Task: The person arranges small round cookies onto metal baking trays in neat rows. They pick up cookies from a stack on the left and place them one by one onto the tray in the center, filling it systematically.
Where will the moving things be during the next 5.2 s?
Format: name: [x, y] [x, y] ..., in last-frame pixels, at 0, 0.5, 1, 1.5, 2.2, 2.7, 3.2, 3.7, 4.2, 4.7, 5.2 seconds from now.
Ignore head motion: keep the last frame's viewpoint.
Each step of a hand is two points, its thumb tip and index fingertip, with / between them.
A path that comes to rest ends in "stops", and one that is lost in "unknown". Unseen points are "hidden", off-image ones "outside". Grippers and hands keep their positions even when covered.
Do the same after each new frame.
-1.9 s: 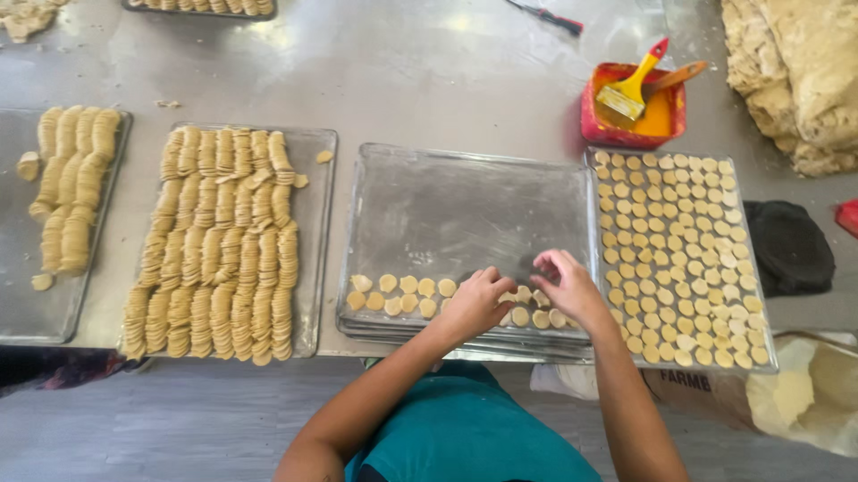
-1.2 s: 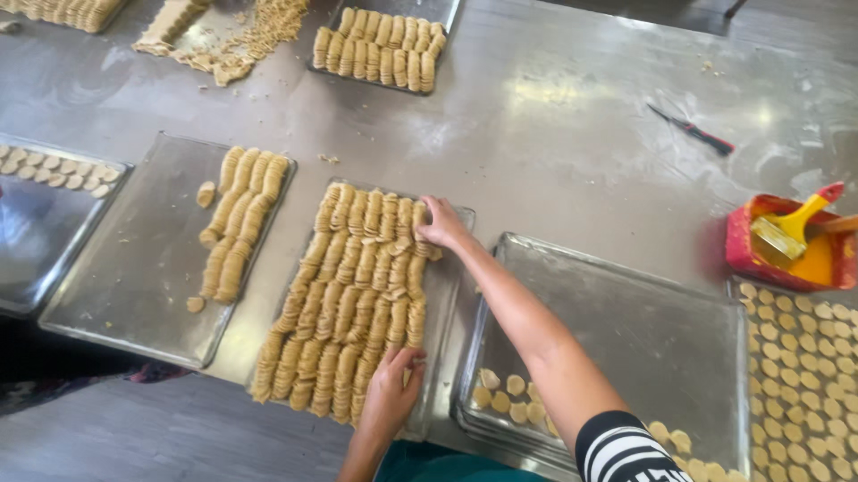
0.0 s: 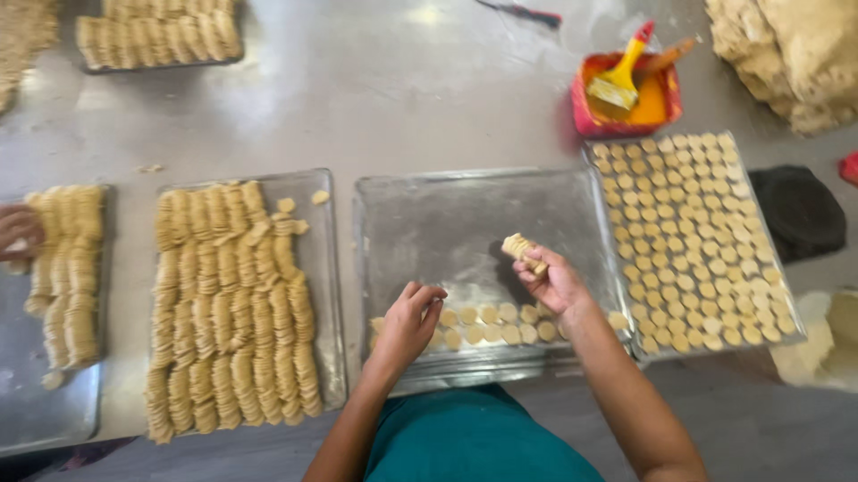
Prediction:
small stack of round cookies: [523, 253] [610, 294] [657, 298] [635, 292] [406, 296] [424, 279] [454, 286] [497, 274] [526, 283] [536, 283] [576, 278]
left hand: [438, 301]/[443, 294] [551, 308]/[552, 303] [584, 304]/[585, 295] [589, 296]/[587, 276] [383, 293]/[391, 284] [404, 295]/[405, 282] [417, 296]/[418, 284] [450, 288]/[453, 281] [473, 288]/[475, 281] [495, 289]/[496, 278] [521, 291]/[527, 282]
right hand: [531, 247]/[517, 239] [579, 300]/[579, 292] [615, 298]/[612, 287] [601, 279]/[598, 278] [411, 298]/[405, 283] [431, 287]/[433, 275] [456, 297]/[460, 282] [489, 266]/[487, 265] [515, 286]/[508, 274] [520, 283]/[516, 271] [557, 278]/[554, 268]

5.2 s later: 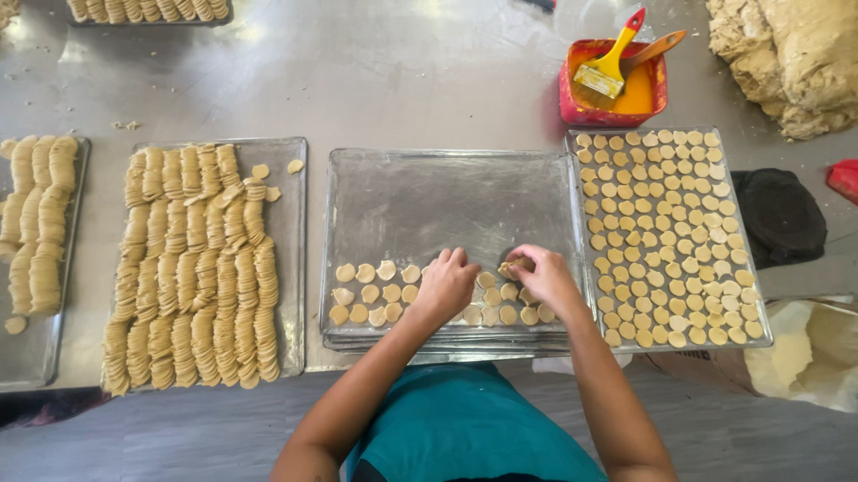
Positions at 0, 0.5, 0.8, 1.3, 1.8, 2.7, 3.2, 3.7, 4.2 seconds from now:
small stack of round cookies: [515, 266] [536, 269] [554, 271] [569, 272] hidden hidden hidden hidden hidden
small stack of round cookies: [255, 190] [255, 190] [255, 190] [255, 190] [255, 190] [268, 198] [308, 162] [305, 163] hidden
left hand: [472, 278]/[479, 269] [487, 273]/[496, 265] [488, 272]/[506, 272] [504, 277]/[514, 271] [506, 276]/[510, 269] [246, 315]/[246, 305] [241, 185]/[244, 183] [263, 171]/[266, 167] [277, 205]/[268, 192]
right hand: [510, 268]/[509, 258] [531, 269]/[530, 258] [554, 269]/[549, 259] [567, 276]/[561, 259] [554, 280]/[553, 267] [258, 210]/[260, 187] [303, 142]/[293, 152] [298, 172]/[301, 163] [323, 219]/[327, 222]

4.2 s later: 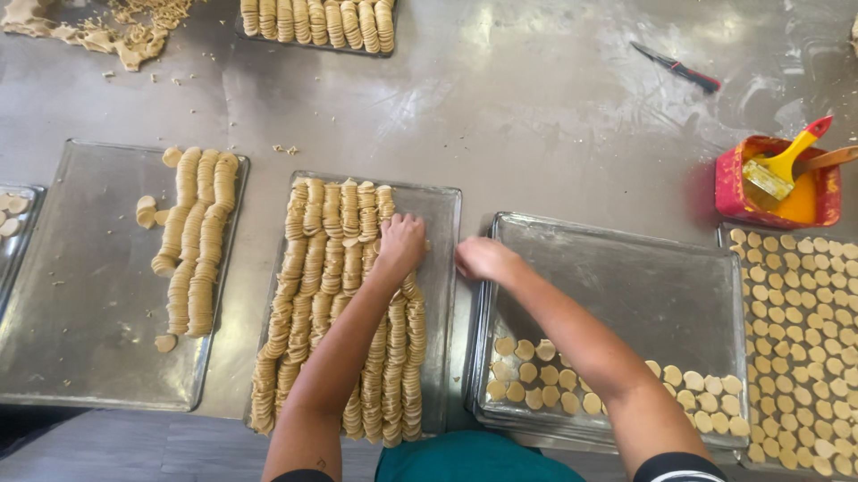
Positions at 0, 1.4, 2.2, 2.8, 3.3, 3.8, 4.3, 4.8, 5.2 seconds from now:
small stack of round cookies: hidden [564, 285] [553, 321] [594, 327] [624, 337] [651, 339] [696, 349] hidden hidden
left hand: [424, 245]/[418, 230] [514, 302]/[512, 290] [506, 321]/[504, 315] [532, 324]/[536, 318] [566, 327]/[570, 321] [589, 334]/[600, 327] [630, 345]/[640, 342] [614, 352]/[631, 342] [480, 362]/[487, 351]
right hand: [468, 266]/[470, 270] [557, 283]/[548, 273] [527, 324]/[527, 308] [575, 325]/[575, 312] [601, 331]/[601, 318] [626, 338]/[622, 320] [665, 343]/[662, 329] [660, 325]/[655, 313] [428, 276]/[429, 250]

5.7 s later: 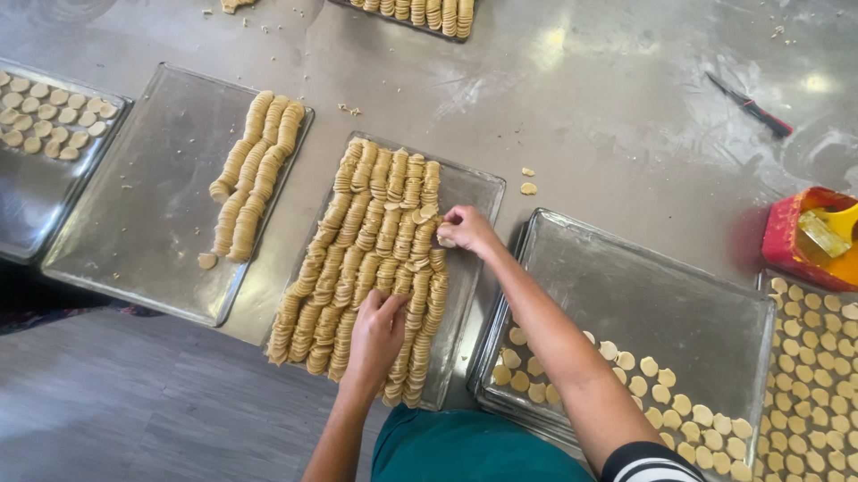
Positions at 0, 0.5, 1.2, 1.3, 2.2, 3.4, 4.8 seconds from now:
small stack of round cookies: [444, 233] [452, 229] [618, 318] [657, 342] [741, 394] [528, 288] [583, 307]
left hand: [400, 308]/[405, 297] [412, 280]/[417, 271] [596, 301]/[595, 298] [615, 305]/[615, 295] [706, 390]/[715, 388] [515, 313]/[520, 303] [558, 308]/[563, 303]
right hand: [438, 233]/[445, 220] [454, 226]/[452, 220] [620, 321]/[608, 309] [646, 340]/[646, 328] [716, 392]/[717, 382] [524, 295]/[519, 279] [586, 310]/[583, 299]

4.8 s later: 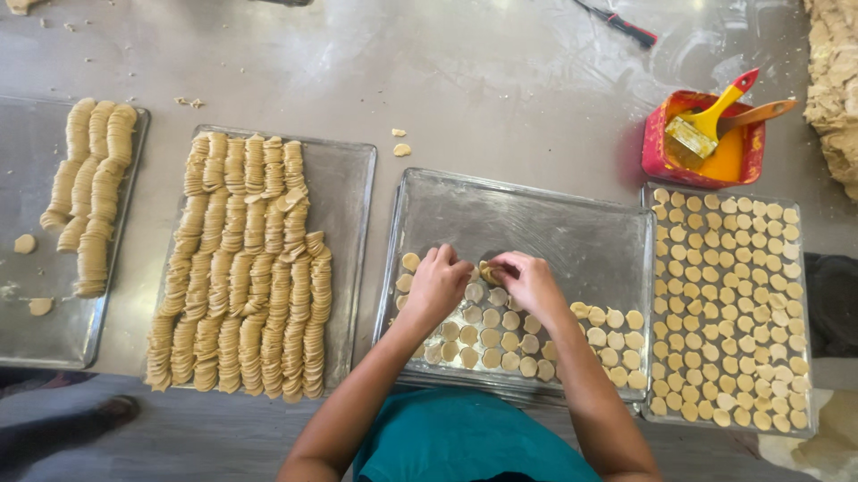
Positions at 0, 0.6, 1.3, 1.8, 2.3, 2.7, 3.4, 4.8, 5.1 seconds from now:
small stack of round cookies: [489, 270] [514, 276] [540, 278] hidden hidden hidden hidden hidden hidden
small stack of round cookies: [316, 246] [316, 246] [316, 246] [316, 246] [332, 242] [341, 226] [581, 269] [641, 297] [648, 297]
left hand: [466, 276]/[470, 270] [493, 276]/[501, 270] [534, 277]/[533, 272] [507, 282]/[509, 279] [294, 294]/[292, 285] [271, 278]/[271, 268] [442, 263]/[444, 252] [626, 299]/[634, 285] [625, 295]/[626, 287]
right hand: [495, 273]/[491, 261] [527, 275]/[522, 266] [542, 281]/[540, 268] [548, 266]/[550, 256] [327, 255]/[324, 228] [338, 226]/[333, 219] [571, 271]/[572, 266] [643, 302]/[647, 293] [639, 305]/[648, 290]

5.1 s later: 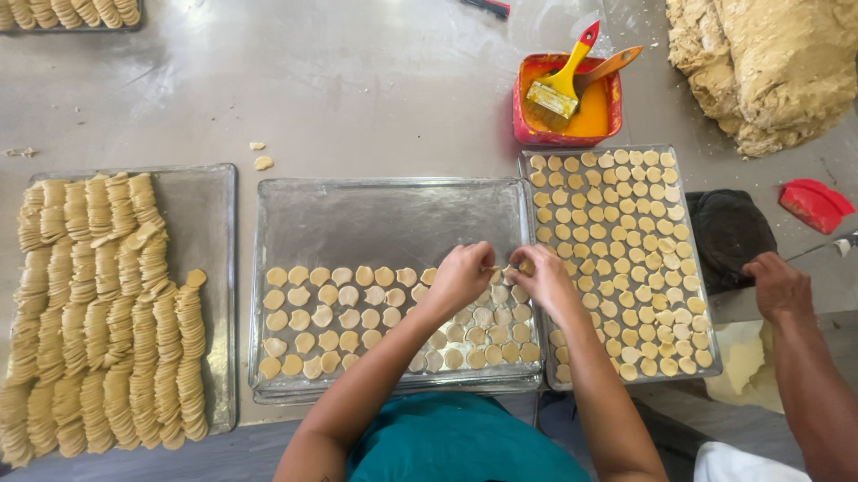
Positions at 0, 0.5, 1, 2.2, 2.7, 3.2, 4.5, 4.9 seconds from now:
small stack of round cookies: [520, 266] [537, 264] [531, 266] [283, 257] hidden hidden hidden hidden
small stack of round cookies: [188, 305] [188, 305] [188, 305] [188, 305] [188, 305] [184, 306] [347, 253] [374, 248]
left hand: [489, 269]/[488, 261] [510, 267]/[520, 241] [493, 270]/[498, 239] [261, 277]/[272, 261] [243, 295]/[252, 276] [85, 367]/[88, 354] [291, 272]/[297, 263] [336, 255]/[339, 247]
right hand: [507, 276]/[514, 259] [534, 267]/[535, 254] [530, 269]/[530, 258] [302, 249]/[295, 244] [278, 248]/[270, 241] [175, 327]/[177, 285] [337, 263]/[336, 248] [359, 255]/[361, 240]

